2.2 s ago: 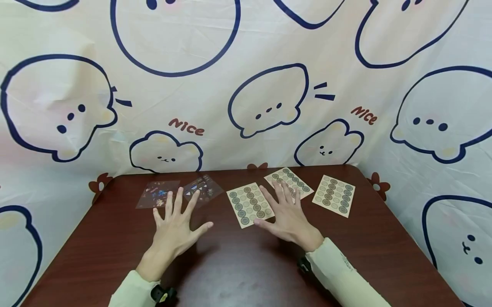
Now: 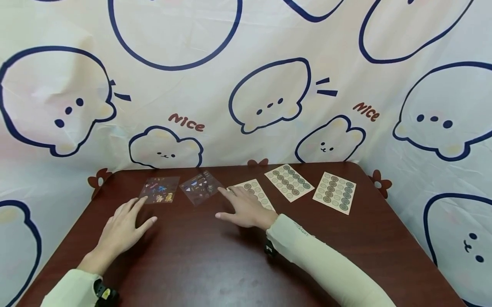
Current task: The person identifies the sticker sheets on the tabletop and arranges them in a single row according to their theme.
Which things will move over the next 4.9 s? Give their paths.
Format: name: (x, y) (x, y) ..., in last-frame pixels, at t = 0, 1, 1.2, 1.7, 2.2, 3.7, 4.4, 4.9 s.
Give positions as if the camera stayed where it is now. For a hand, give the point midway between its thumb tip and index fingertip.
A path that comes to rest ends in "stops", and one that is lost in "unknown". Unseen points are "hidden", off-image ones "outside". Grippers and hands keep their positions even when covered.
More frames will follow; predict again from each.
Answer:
clear sticker sheet with colorful cartoon characters: (158, 190) (158, 190) (158, 190) (158, 190) (158, 190) (154, 207) (155, 217) (156, 217)
left hand: (147, 207) (137, 199) (136, 200) (137, 198) (135, 195) (134, 211) (137, 217) (137, 218)
right hand: (212, 200) (190, 202) (187, 202) (180, 203) (175, 206) (168, 217) stops

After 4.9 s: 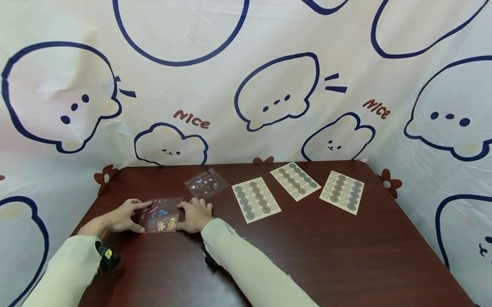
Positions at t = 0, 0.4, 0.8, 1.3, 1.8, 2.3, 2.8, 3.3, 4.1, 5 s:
clear sticker sheet with colorful cartoon characters: (161, 215) (162, 215) (161, 215) (162, 216) (162, 216) (161, 216) (161, 215) (159, 219) (159, 228) (152, 244)
left hand: (142, 215) (143, 215) (144, 216) (145, 216) (145, 215) (147, 212) (147, 210) (144, 213) (143, 223) (138, 238)
right hand: (170, 216) (170, 216) (170, 215) (170, 217) (171, 214) (173, 213) (171, 212) (168, 215) (168, 226) (161, 240)

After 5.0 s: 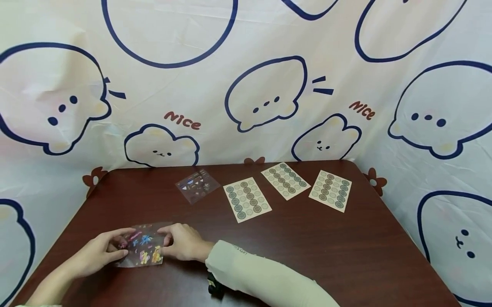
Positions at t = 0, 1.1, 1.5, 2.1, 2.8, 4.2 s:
left hand: (128, 239) (124, 248) stops
right hand: (152, 241) (148, 251) stops

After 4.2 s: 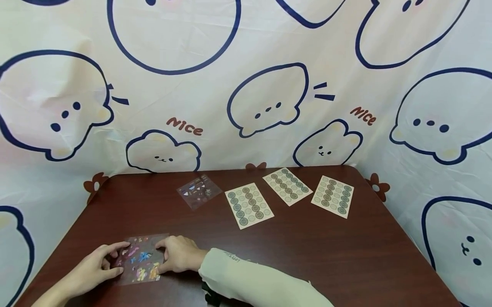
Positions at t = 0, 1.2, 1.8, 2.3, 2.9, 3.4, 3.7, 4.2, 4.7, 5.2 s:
left hand: (122, 255) (126, 237) (143, 227) (154, 219) (168, 211) (173, 205) (173, 202) (177, 199) (182, 197) (181, 196)
right hand: (148, 259) (163, 234) (185, 214) (192, 204) (199, 195) (205, 192) (205, 190) (204, 191) (209, 189) (211, 188)

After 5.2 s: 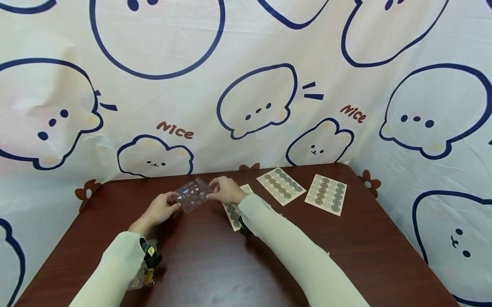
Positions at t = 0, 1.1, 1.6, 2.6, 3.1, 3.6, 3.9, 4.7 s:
clear sticker sheet with small shiny shapes: (194, 194) (190, 198) (191, 201) (191, 204) stops
right hand: (203, 191) (200, 197) (198, 200) (197, 202) (197, 202) (197, 202) (197, 200) (193, 200)

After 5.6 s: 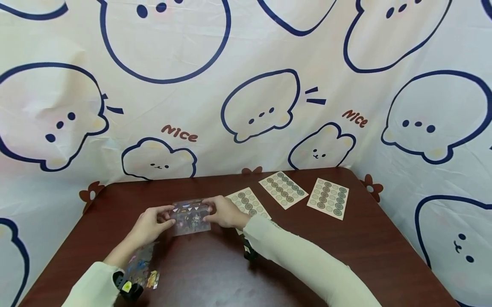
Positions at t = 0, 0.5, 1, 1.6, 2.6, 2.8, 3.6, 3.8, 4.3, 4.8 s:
clear sticker sheet with small shiny shapes: (190, 217) (191, 224) (192, 234) (193, 253) (194, 258) stops
left hand: (170, 215) (171, 221) (172, 229) (172, 247) (173, 257) (172, 258) stops
right hand: (197, 211) (199, 218) (202, 227) (204, 247) (203, 256) stops

